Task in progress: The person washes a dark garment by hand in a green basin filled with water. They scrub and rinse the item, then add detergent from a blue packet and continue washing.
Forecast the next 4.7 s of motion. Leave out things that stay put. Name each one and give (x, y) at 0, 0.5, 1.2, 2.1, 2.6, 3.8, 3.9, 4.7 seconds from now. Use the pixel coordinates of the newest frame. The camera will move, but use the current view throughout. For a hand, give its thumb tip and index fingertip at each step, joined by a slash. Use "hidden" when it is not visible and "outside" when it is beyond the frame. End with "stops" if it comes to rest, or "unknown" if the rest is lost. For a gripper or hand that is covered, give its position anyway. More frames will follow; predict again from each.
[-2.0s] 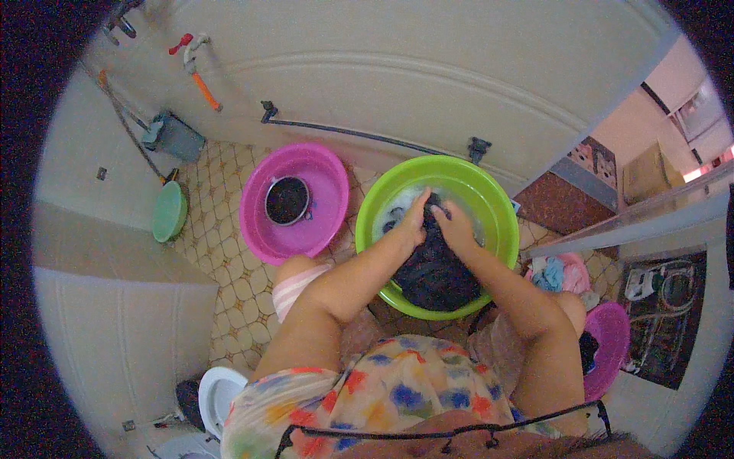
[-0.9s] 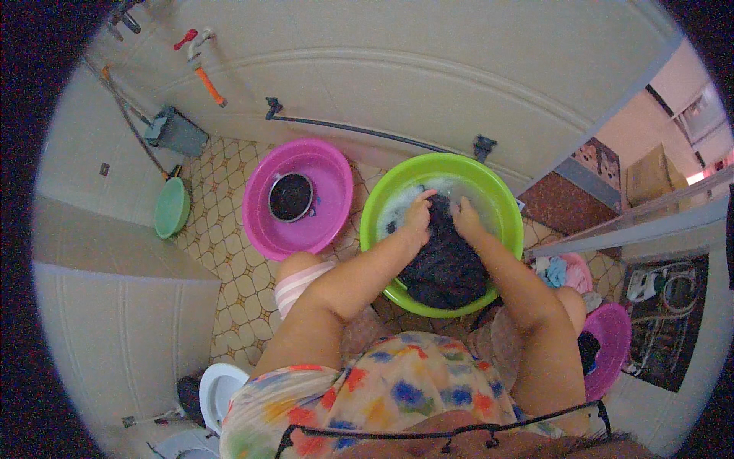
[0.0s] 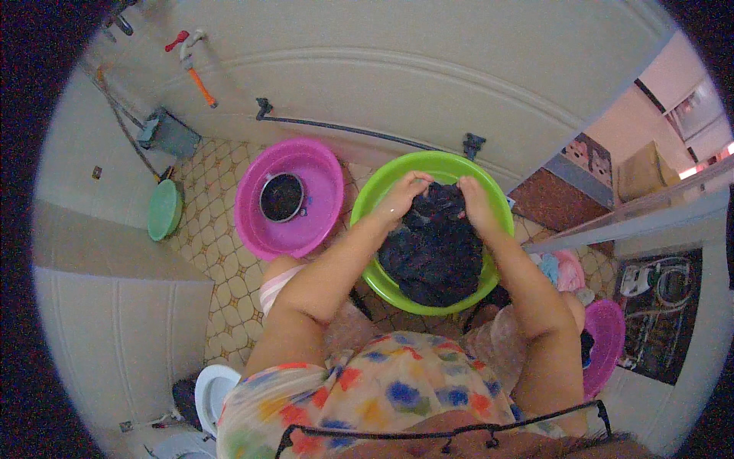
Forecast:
dark garment: (434, 249) (433, 246) (433, 248) (427, 265) (431, 260) (427, 261) (427, 263) (430, 255)
left hand: (426, 182)/(432, 183) (436, 183)/(440, 186) (425, 187)/(416, 184) (419, 184)/(429, 190) (433, 209)/(433, 202) (434, 219)/(430, 216) (425, 227)/(415, 225) (418, 195)/(421, 182)
right hand: (462, 180)/(456, 186) (454, 186)/(448, 186) (460, 190)/(468, 180) (407, 219)/(414, 208) (437, 217)/(442, 217) (445, 251)/(444, 248) (446, 254)/(446, 252) (441, 202)/(447, 195)

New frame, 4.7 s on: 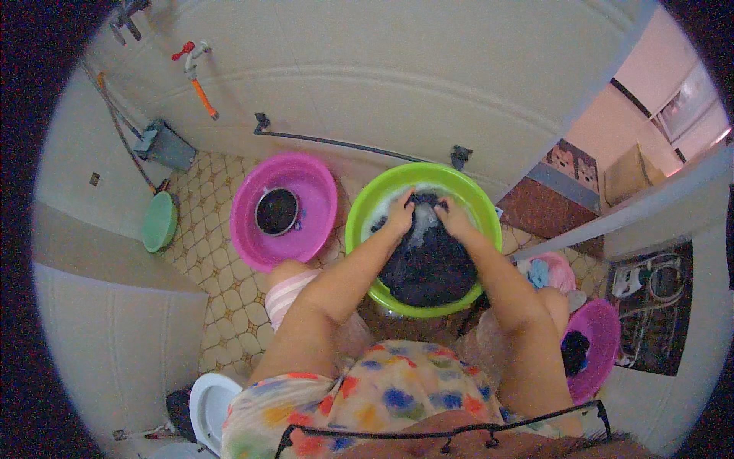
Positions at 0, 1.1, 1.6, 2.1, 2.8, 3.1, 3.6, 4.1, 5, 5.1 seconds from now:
left hand: (415, 203)/(416, 191) (416, 198)/(422, 196) (415, 201)/(423, 198) (417, 196)/(432, 201) (411, 200)/(424, 201) (417, 192)/(433, 197) (413, 197)/(413, 193) (412, 198)/(425, 199) (407, 200)/(410, 193) (406, 202)/(408, 194)
right hand: (436, 209)/(442, 202) (436, 198)/(442, 201) (427, 214)/(433, 203) (419, 208)/(425, 211) (421, 217)/(430, 207) (408, 222)/(417, 221) (436, 209)/(440, 206) (419, 214)/(427, 207) (432, 226)/(434, 214) (434, 222)/(440, 210)

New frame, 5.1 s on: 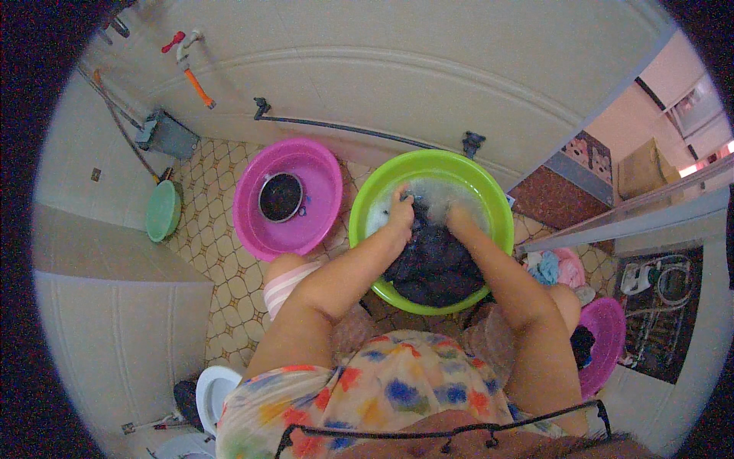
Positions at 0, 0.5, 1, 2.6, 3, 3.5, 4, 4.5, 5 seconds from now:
left hand: (412, 195)/(415, 187) (417, 186)/(434, 193) (415, 188)/(431, 190) (428, 181)/(443, 187) (410, 187)/(409, 183) (427, 196)/(428, 187) (428, 197)/(442, 201) (425, 199)/(430, 193) (418, 185)/(435, 189)
right hand: (442, 216)/(448, 202) (406, 227)/(409, 220) (444, 200)/(450, 194) (460, 209)/(465, 204) (459, 196)/(463, 188) (439, 210)/(442, 204) (419, 216)/(425, 214) (438, 224)/(442, 210) (412, 221)/(422, 215)

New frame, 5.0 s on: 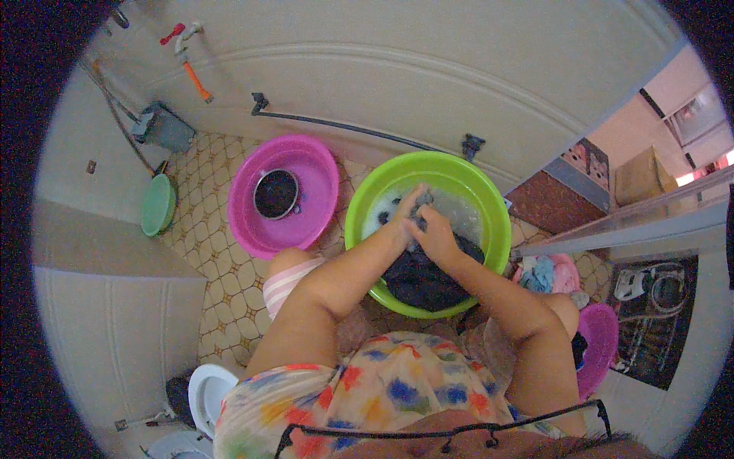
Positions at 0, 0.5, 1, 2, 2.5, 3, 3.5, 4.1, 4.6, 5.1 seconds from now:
dark garment: (428, 271) (433, 259) (429, 266) (431, 262) (426, 271) (433, 259) (429, 256) (424, 239) (426, 261) (426, 270)
left hand: (416, 186)/(433, 190) (421, 191)/(425, 192) (416, 190)/(432, 193) (414, 198)/(418, 186) (418, 185)/(430, 189) (422, 185)/(430, 205) (434, 212)/(437, 207) (375, 155)/(379, 157) (418, 207)/(420, 193) (418, 183)/(430, 187)
right hand: (410, 223)/(420, 217) (440, 197)/(446, 198) (425, 206)/(434, 199) (432, 221)/(439, 207) (410, 222)/(418, 216) (448, 186)/(449, 190) (453, 180)/(445, 195) (464, 190)/(456, 187) (436, 221)/(435, 208) (408, 220)/(413, 211)

